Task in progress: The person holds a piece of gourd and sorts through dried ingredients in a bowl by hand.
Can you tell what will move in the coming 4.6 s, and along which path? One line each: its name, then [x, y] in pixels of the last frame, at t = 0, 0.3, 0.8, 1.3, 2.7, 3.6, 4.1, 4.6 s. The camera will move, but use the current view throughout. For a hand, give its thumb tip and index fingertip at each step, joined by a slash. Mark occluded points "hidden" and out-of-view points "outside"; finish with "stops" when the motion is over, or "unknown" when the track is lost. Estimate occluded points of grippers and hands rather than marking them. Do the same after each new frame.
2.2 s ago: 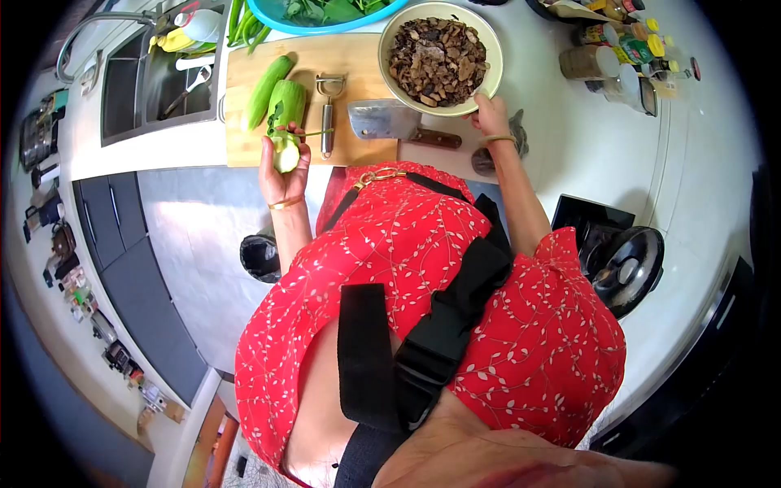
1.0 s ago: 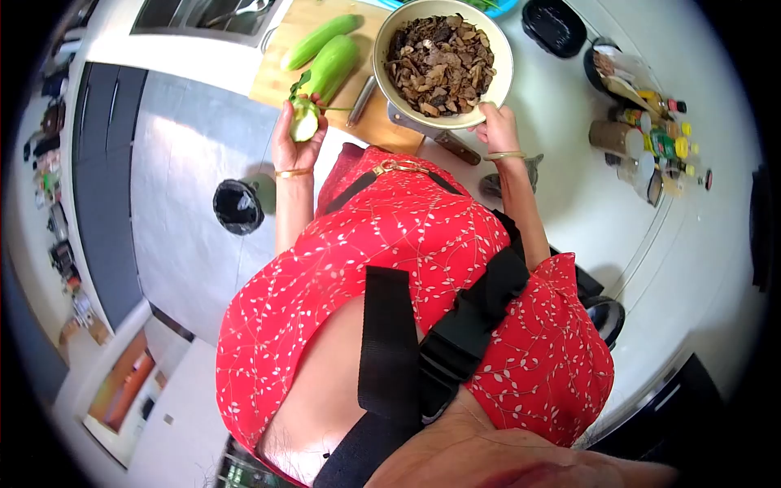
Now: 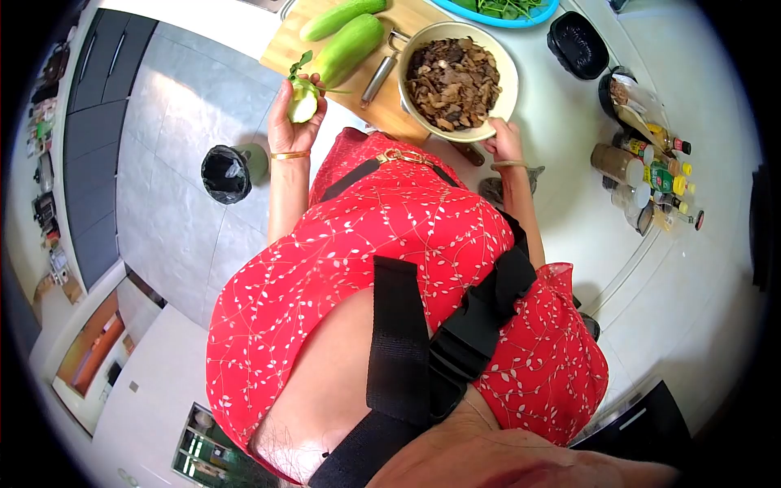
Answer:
cut gourd end with leafy scraps: [303, 104] [307, 106] [315, 101] [317, 100] [321, 104] stops
cream bowl of dried ingredients: [458, 82] [504, 99] [516, 108] [532, 103] [528, 123] [510, 114] [515, 118] [526, 120]
left hand: [282, 84]/[302, 77] [288, 85]/[306, 80] [296, 78]/[320, 71] [300, 76]/[324, 72] [306, 78]/[330, 76] stops
right hand: [491, 117]/[486, 123] [525, 140]/[520, 143] [522, 151]/[514, 154] [529, 151]/[525, 152] [520, 160]/[514, 163] [527, 158]/[521, 162] [521, 162]/[514, 162] [531, 164]/[524, 163]

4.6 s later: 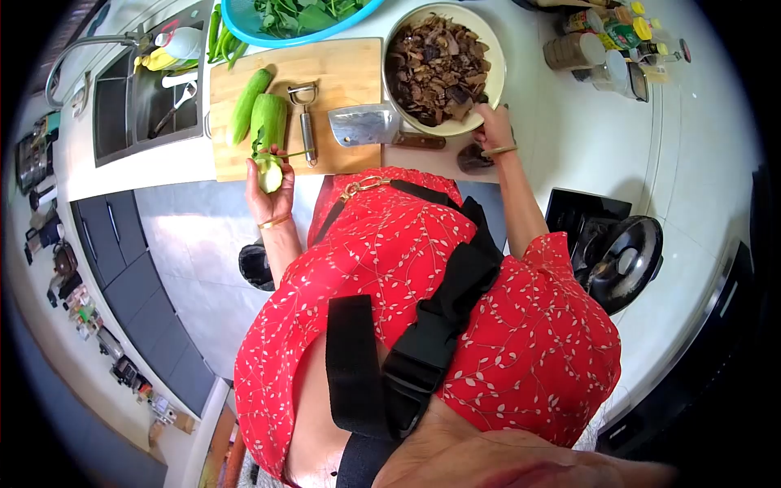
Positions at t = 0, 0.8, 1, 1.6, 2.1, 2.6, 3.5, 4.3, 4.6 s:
left hand: [246, 163]/[263, 149] [247, 161]/[264, 148] [246, 163]/[263, 149] [241, 179]/[256, 165] [243, 177]/[256, 163] [244, 178]/[257, 164] [244, 171]/[259, 158] stops
right hand: [477, 104]/[472, 107] [475, 105]/[473, 111] [500, 99]/[498, 102] [419, 70]/[415, 74] [400, 67]/[401, 66] [400, 70]/[403, 67] [432, 56]/[429, 55] [453, 69]/[453, 69] [445, 81]/[446, 71]

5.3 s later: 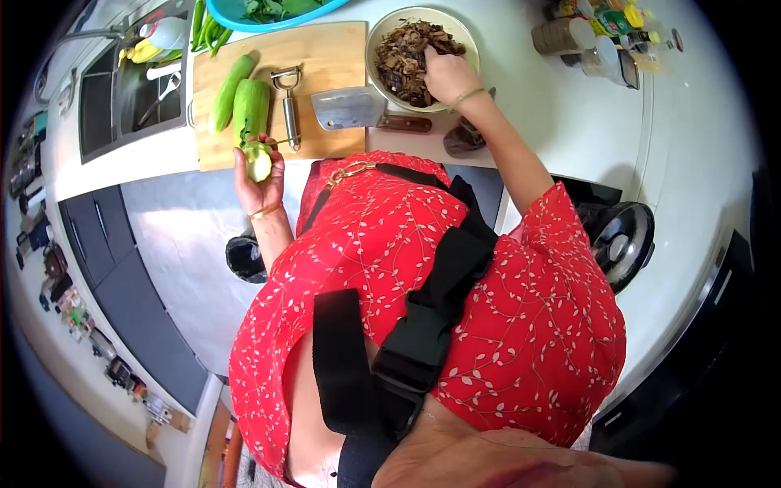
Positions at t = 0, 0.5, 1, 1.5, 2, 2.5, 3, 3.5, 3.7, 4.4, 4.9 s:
right hand: [432, 68]/[433, 62] [427, 53]/[426, 46] [491, 7]/[486, 8] [384, 41]/[380, 40] [455, 44]/[449, 45] [456, 33]/[450, 38] unknown

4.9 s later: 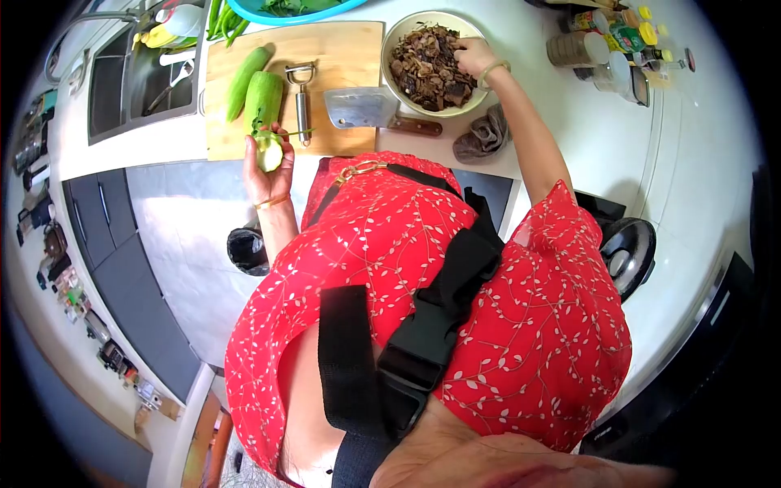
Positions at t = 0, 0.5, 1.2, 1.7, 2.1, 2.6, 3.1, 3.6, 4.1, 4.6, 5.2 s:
right hand: [458, 55]/[455, 45] [448, 57]/[442, 52] [431, 76]/[424, 74] [437, 73]/[429, 71] [441, 68]/[438, 65] [420, 66]/[418, 59] [424, 62]/[421, 60] [452, 55]/[442, 51] [464, 51]/[453, 47] [461, 49]/[458, 43] [454, 45]/[459, 43]

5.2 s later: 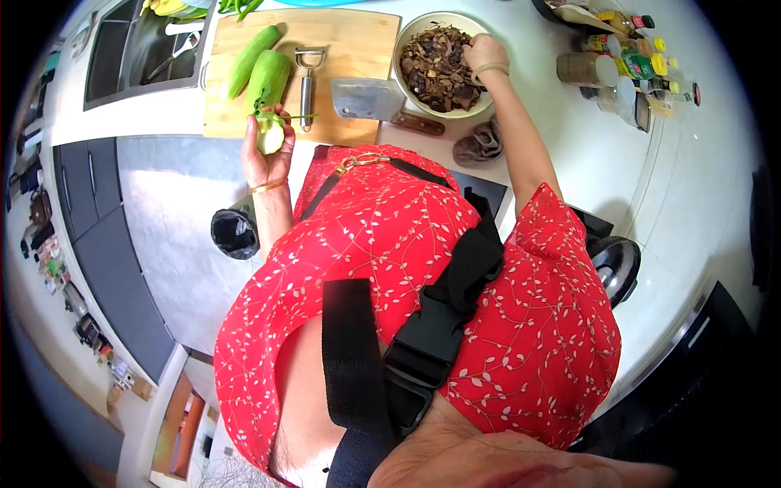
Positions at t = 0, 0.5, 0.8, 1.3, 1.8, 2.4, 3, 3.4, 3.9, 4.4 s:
right hand: [468, 47]/[473, 46] [469, 48]/[468, 47] [473, 49]/[475, 53] [502, 39]/[470, 40] [483, 53]/[470, 44] [492, 78]/[499, 85] [474, 100]/[472, 107] [479, 99]/[473, 105] [469, 100]/[463, 103] [467, 106]/[463, 110]

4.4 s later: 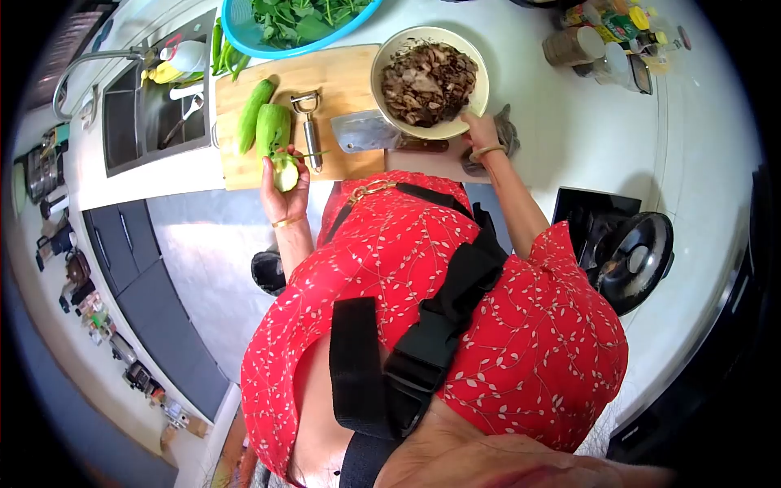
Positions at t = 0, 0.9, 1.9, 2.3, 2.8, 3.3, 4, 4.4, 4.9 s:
right hand: [463, 113]/[461, 118] [471, 109]/[471, 115] [369, 92]/[362, 86] [456, 99]/[441, 88] [474, 83]/[466, 73] [465, 74]/[458, 69] [438, 68]/[430, 62] [423, 72]/[412, 73] [432, 69]/[435, 66]

